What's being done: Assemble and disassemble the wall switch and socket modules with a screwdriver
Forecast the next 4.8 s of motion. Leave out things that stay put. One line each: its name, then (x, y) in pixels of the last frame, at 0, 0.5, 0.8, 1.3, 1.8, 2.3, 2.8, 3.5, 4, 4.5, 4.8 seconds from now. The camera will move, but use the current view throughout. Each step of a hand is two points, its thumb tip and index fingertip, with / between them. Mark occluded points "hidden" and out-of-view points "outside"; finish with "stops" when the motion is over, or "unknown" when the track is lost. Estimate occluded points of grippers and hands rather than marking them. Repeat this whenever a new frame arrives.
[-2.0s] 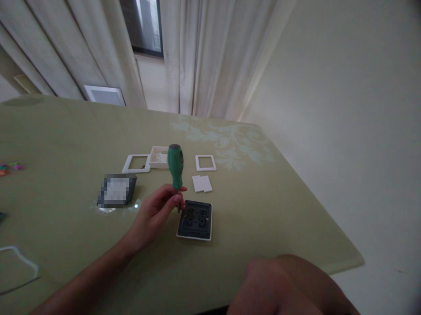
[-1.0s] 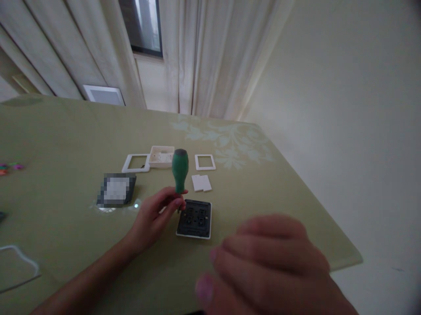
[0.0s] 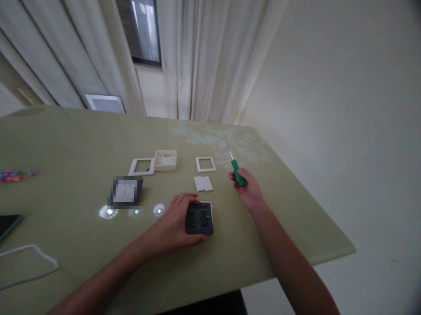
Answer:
green-handled screwdriver: (236, 170) (234, 176) (232, 176) (222, 176) (245, 184) (223, 191) (220, 191) (207, 195) (226, 169) (210, 188) (221, 177)
black switch module: (199, 218) (198, 217) (198, 216) (198, 219) (197, 214) (197, 215) (196, 215) (197, 215) (194, 211) (194, 195) (205, 176)
left hand: (200, 236)/(200, 205) (200, 233)/(198, 204) (200, 227)/(197, 202) (201, 235)/(202, 206) (199, 227)/(198, 206) (198, 230)/(197, 206) (198, 229)/(197, 207) (200, 229)/(196, 206) (199, 226)/(196, 199) (200, 207)/(200, 182) (211, 185)/(205, 165)
right hand: (238, 166)/(236, 171) (231, 168)/(227, 170) (229, 169)/(224, 171) (220, 179)/(219, 171) (253, 168)/(254, 165) (222, 176)/(226, 166) (221, 177)/(222, 165) (212, 190)/(196, 170) (231, 168)/(239, 170) (201, 193)/(201, 187) (211, 181)/(212, 172)

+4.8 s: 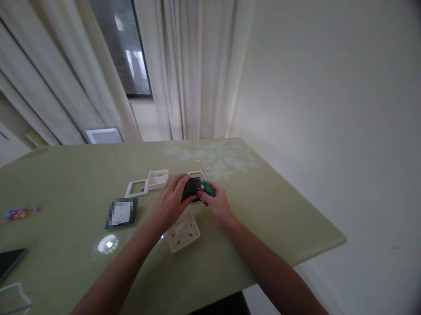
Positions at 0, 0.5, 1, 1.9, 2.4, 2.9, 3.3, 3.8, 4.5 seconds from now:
green-handled screwdriver: (207, 187) (191, 203) (198, 195) (200, 198) (233, 172) (241, 173) (239, 174) (224, 188) (221, 182)
black switch module: (191, 188) (182, 191) (185, 195) (186, 195) (223, 167) (234, 166) (232, 167) (216, 178) (218, 187)
left hand: (197, 195)/(191, 178) (176, 183)/(188, 179) (183, 190)/(186, 178) (186, 187)/(186, 181) (186, 174)/(188, 178) (203, 164)/(201, 164) (200, 163)/(198, 165) (186, 230)/(188, 207) (182, 249)/(185, 217)
right hand: (197, 191)/(200, 184) (187, 208)/(186, 197) (186, 211)/(192, 193) (187, 212)/(196, 195) (223, 172)/(227, 174) (234, 168)/(235, 177) (232, 167)/(233, 177) (219, 174)/(217, 179) (215, 183)/(218, 180)

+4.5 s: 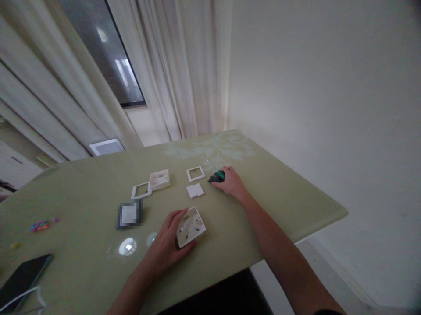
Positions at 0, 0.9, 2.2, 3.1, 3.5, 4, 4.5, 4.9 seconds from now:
green-handled screwdriver: (220, 174) (223, 169) (233, 168) (206, 185) (190, 194) (194, 203) stops
black switch module: (216, 179) (209, 184) stops
white switch back box: (190, 227) (202, 219) (215, 166) stops
left hand: (189, 240)/(188, 210) (200, 231)/(200, 207) (204, 195)/(202, 181) (202, 195)/(201, 193) (202, 199)/(200, 194) (203, 202)/(201, 198) (205, 204)/(200, 203) (205, 204)/(200, 204)
right hand: (214, 176)/(217, 173) (215, 170)/(217, 170) (228, 162)/(227, 163) unknown

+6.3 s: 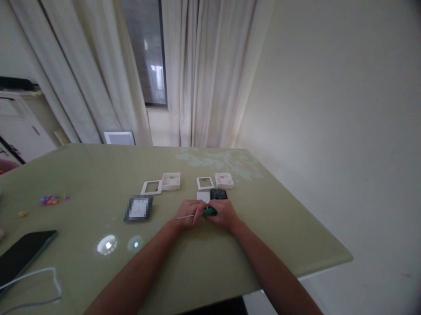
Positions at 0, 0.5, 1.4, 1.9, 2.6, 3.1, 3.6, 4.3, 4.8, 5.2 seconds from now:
green-handled screwdriver: (204, 213) (204, 211) (230, 185) (228, 188) (224, 193) (228, 190) (222, 213) (211, 210) (211, 205) (207, 214)
black switch module: (218, 194) (218, 194) (218, 194) (218, 194) (218, 196) (225, 194) (206, 208) (201, 210) (204, 212) (200, 221)
white switch back box: (224, 180) (224, 180) (223, 180) (217, 179) (206, 235) (203, 239) (202, 240) (202, 240) (196, 228) (197, 223)
left hand: (209, 214)/(206, 211) (208, 214)/(206, 211) (205, 205)/(205, 201) (208, 202)/(198, 177) (203, 254)/(209, 217) (202, 239)/(205, 216) (199, 203)/(199, 206) (193, 210)/(189, 218) (191, 247)/(194, 204) (194, 242)/(196, 209)
right hand: (202, 214)/(205, 208) (201, 212)/(205, 207) (226, 184)/(229, 179) (223, 189)/(223, 186) (218, 196)/(220, 189) (223, 192)/(225, 193) (213, 190)/(206, 208) (199, 232)/(199, 196) (202, 234)/(201, 202) (201, 245)/(196, 210)

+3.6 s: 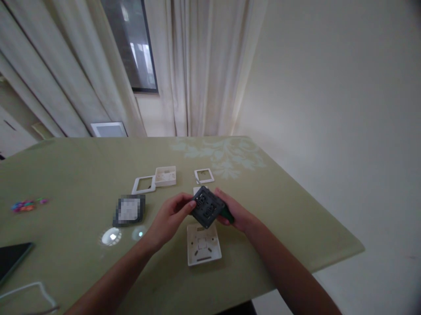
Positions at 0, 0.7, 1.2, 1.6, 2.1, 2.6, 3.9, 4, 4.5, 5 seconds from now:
green-handled screwdriver: (224, 211) (211, 208) (212, 203) (208, 212) (213, 205) (213, 210) (232, 177) (232, 178) (232, 179) (224, 184)
black switch module: (207, 207) (201, 210) (204, 212) (201, 221) (198, 219) (199, 220) (203, 223) stops
white switch back box: (203, 244) (203, 244) (197, 228) (197, 222) (197, 220) (198, 221) (203, 225) stops
left hand: (198, 202)/(198, 204) (191, 210)/(187, 219) (192, 248)/(193, 201) (195, 243)/(195, 207) (192, 238)/(192, 206) (192, 236)/(194, 208) (206, 176)/(202, 173) (205, 177)/(202, 173) (201, 178)/(202, 178) (184, 213)/(186, 209)
right hand: (213, 186)/(207, 205) (199, 233)/(198, 194) (203, 236)/(200, 199) (203, 246)/(196, 208) (207, 235)/(202, 202) (210, 236)/(201, 206) (228, 176)/(225, 183) (227, 176)/(225, 183) (228, 177)/(223, 184) (221, 182)/(216, 188)

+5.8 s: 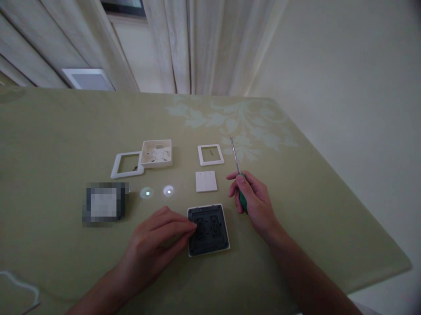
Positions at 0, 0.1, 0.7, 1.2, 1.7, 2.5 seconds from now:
green-handled screwdriver: (240, 179) (241, 180) (240, 179) (239, 180) (244, 178) (219, 209)
small metal screw: (196, 227) (197, 227) (199, 233) (197, 235) (198, 238) (195, 229)
left hand: (187, 229)/(197, 228) (187, 231)/(197, 230) (192, 233)/(196, 238) (194, 234)/(193, 240) (197, 239)/(196, 239) (200, 253)/(200, 214)
right hand: (237, 174)/(228, 181) (236, 174)/(227, 181) (236, 175)/(227, 181) (242, 177)/(227, 178) (247, 174)/(232, 174) (214, 258)/(203, 206)

